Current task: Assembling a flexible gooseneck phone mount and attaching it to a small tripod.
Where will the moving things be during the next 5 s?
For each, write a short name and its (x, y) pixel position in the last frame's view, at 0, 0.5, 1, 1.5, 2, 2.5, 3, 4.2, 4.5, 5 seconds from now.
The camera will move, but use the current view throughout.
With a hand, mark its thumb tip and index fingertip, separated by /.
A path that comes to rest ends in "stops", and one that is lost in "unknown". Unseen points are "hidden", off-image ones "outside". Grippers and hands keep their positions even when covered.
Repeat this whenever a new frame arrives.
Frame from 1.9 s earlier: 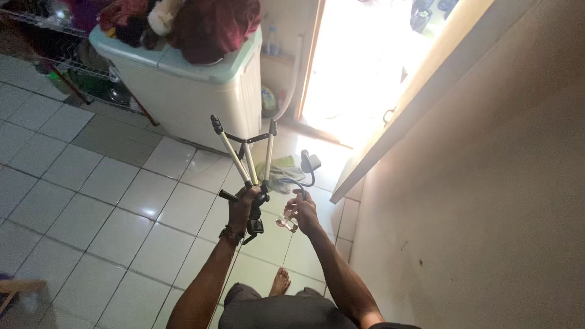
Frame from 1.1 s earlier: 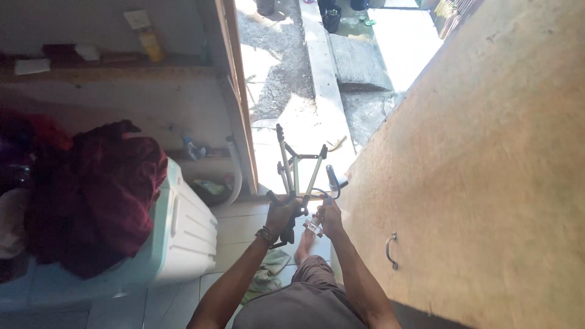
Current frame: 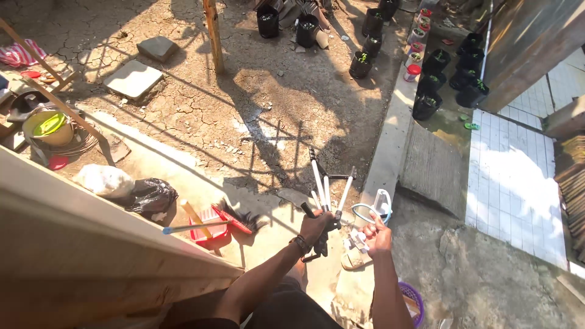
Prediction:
small silver and black tripod: (327, 208) (349, 154) (328, 127) (329, 112) (332, 100) (322, 79) (309, 60) (276, 0) outside outside
blue and white gooseneck phone mount: (373, 216) (387, 166) (364, 126) (362, 100) (364, 91) (352, 71) (337, 42) outside outside outside
left hand: (332, 214)/(334, 218) (356, 154)/(353, 160) (337, 128)/(334, 136) (339, 111)/(337, 120) (342, 100)/(340, 109) (330, 79)/(330, 88) (314, 60)/(315, 70) (279, 1)/(281, 5) outside outside
right hand: (378, 215)/(371, 211) (395, 163)/(385, 164) (373, 123)/(363, 124) (369, 96)/(360, 100) (372, 87)/(363, 90) (361, 68)/(351, 71) (344, 39)/(336, 43) outside outside outside

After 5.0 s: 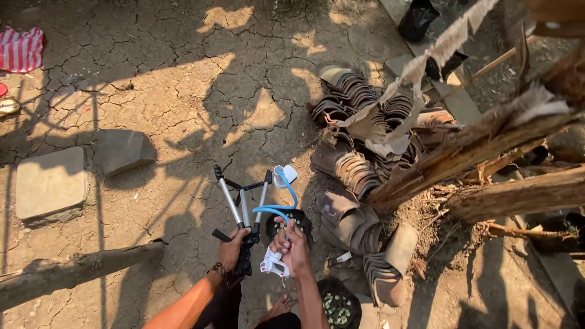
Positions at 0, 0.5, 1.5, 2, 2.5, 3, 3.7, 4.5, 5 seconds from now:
small silver and black tripod: (244, 224) (226, 92) outside outside outside outside outside outside outside
blue and white gooseneck phone mount: (282, 213) (250, 69) outside outside outside outside outside outside outside
left hand: (248, 229)/(249, 236) (234, 103)/(237, 113) outside outside outside outside outside outside outside
right hand: (292, 220)/(276, 220) (264, 73)/(252, 76) outside outside outside outside outside outside outside

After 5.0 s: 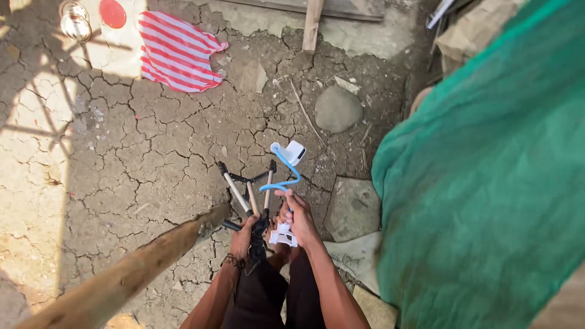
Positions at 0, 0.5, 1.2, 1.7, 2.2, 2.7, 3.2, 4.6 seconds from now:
small silver and black tripod: (254, 213) (256, 127) (249, 91) (243, 94) stops
blue and white gooseneck phone mount: (282, 187) (277, 77) (267, 56) (263, 54) (268, 54) (265, 53) (281, 48) (267, 17)
left hand: (253, 216)/(260, 217) (261, 137)/(265, 139) (238, 89)/(250, 92) (223, 89)/(241, 91) (238, 102)/(244, 99) (277, 74)/(256, 75) (286, 65)/(280, 48) (279, 52)/(278, 51)
right hand: (290, 192)/(275, 195) (280, 76)/(270, 83) (269, 40)/(263, 45) (263, 30)/(255, 32) (267, 33)/(257, 29) (270, 29)/(257, 22) (293, 23)/(278, 14) (280, 50)/(282, 45)

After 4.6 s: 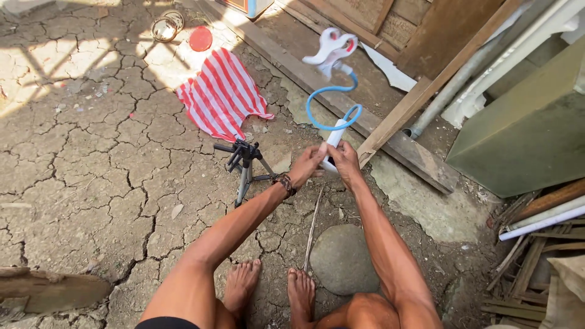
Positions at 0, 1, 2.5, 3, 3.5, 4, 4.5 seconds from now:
blue and white gooseneck phone mount: (333, 108) (362, 113) (352, 124) (356, 132) (359, 136) (346, 156) (349, 150)
left hand: (323, 148)/(322, 150) (319, 142)/(319, 135) (307, 127)/(308, 135) (310, 131)/(312, 140) (337, 148)/(334, 145) (325, 146)/(339, 151) (307, 136)/(324, 137)
right hand: (325, 145)/(330, 144) (359, 132)/(352, 139) (338, 157)/(343, 143) (346, 169)/(342, 145) (355, 160)/(342, 164) (378, 153)/(371, 155) (373, 149)/(375, 140)

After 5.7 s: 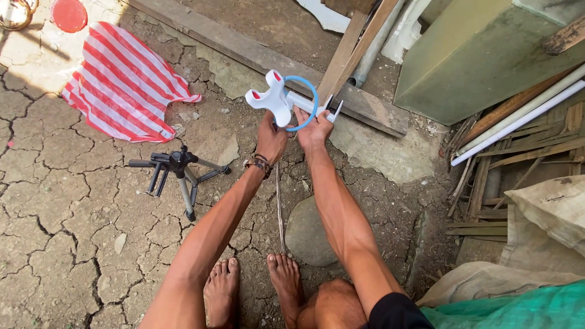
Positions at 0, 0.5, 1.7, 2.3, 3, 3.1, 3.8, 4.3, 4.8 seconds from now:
blue and white gooseneck phone mount: (297, 102) (299, 101) (302, 101) (329, 99) (324, 110) (312, 112) (272, 119) (253, 109) (251, 113)
left hand: (283, 127)/(283, 111) (288, 123)/(284, 104) (290, 120)/(291, 108) (335, 113)/(341, 111) (338, 131)/(346, 126) (327, 134)/(334, 126) (292, 114)/(271, 77) (272, 99)/(239, 72) (243, 89)/(249, 95)
right hand: (330, 110)/(315, 101) (330, 101)/(314, 96) (311, 103)/(308, 95) (324, 132)/(310, 125) (319, 141)/(306, 149) (318, 146)/(305, 148) (298, 120)/(301, 130) (301, 90)/(281, 102) (280, 113)/(290, 104)

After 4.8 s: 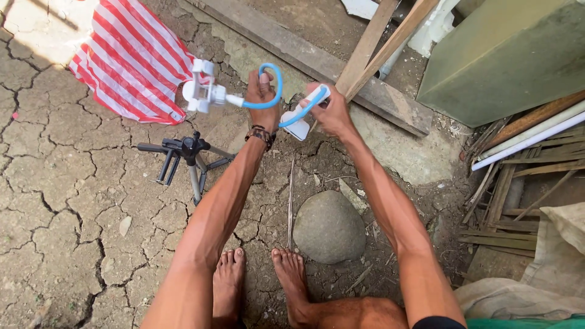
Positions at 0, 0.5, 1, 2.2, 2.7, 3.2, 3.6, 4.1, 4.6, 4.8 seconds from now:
blue and white gooseneck phone mount: (270, 98) (268, 97) (294, 113) (321, 110) (323, 106) (325, 109) (329, 108) (330, 105) (277, 147) (274, 152)
left hand: (264, 72)/(270, 79) (261, 74)/(266, 82) (302, 89)/(307, 93) (305, 87)/(309, 88) (315, 75)/(314, 82) (315, 87)/(317, 79) (322, 75)/(326, 70) (325, 93)/(319, 65) (274, 121)/(283, 117) (270, 124)/(280, 121)
right hand: (300, 101)/(310, 92) (302, 107)/(317, 95) (324, 123)/(310, 138) (352, 107)/(353, 102) (372, 102)/(359, 103) (367, 91)/(350, 95) (364, 93)/(346, 91) (362, 89)/(349, 96) (314, 140)/(309, 138) (309, 145)/(303, 146)

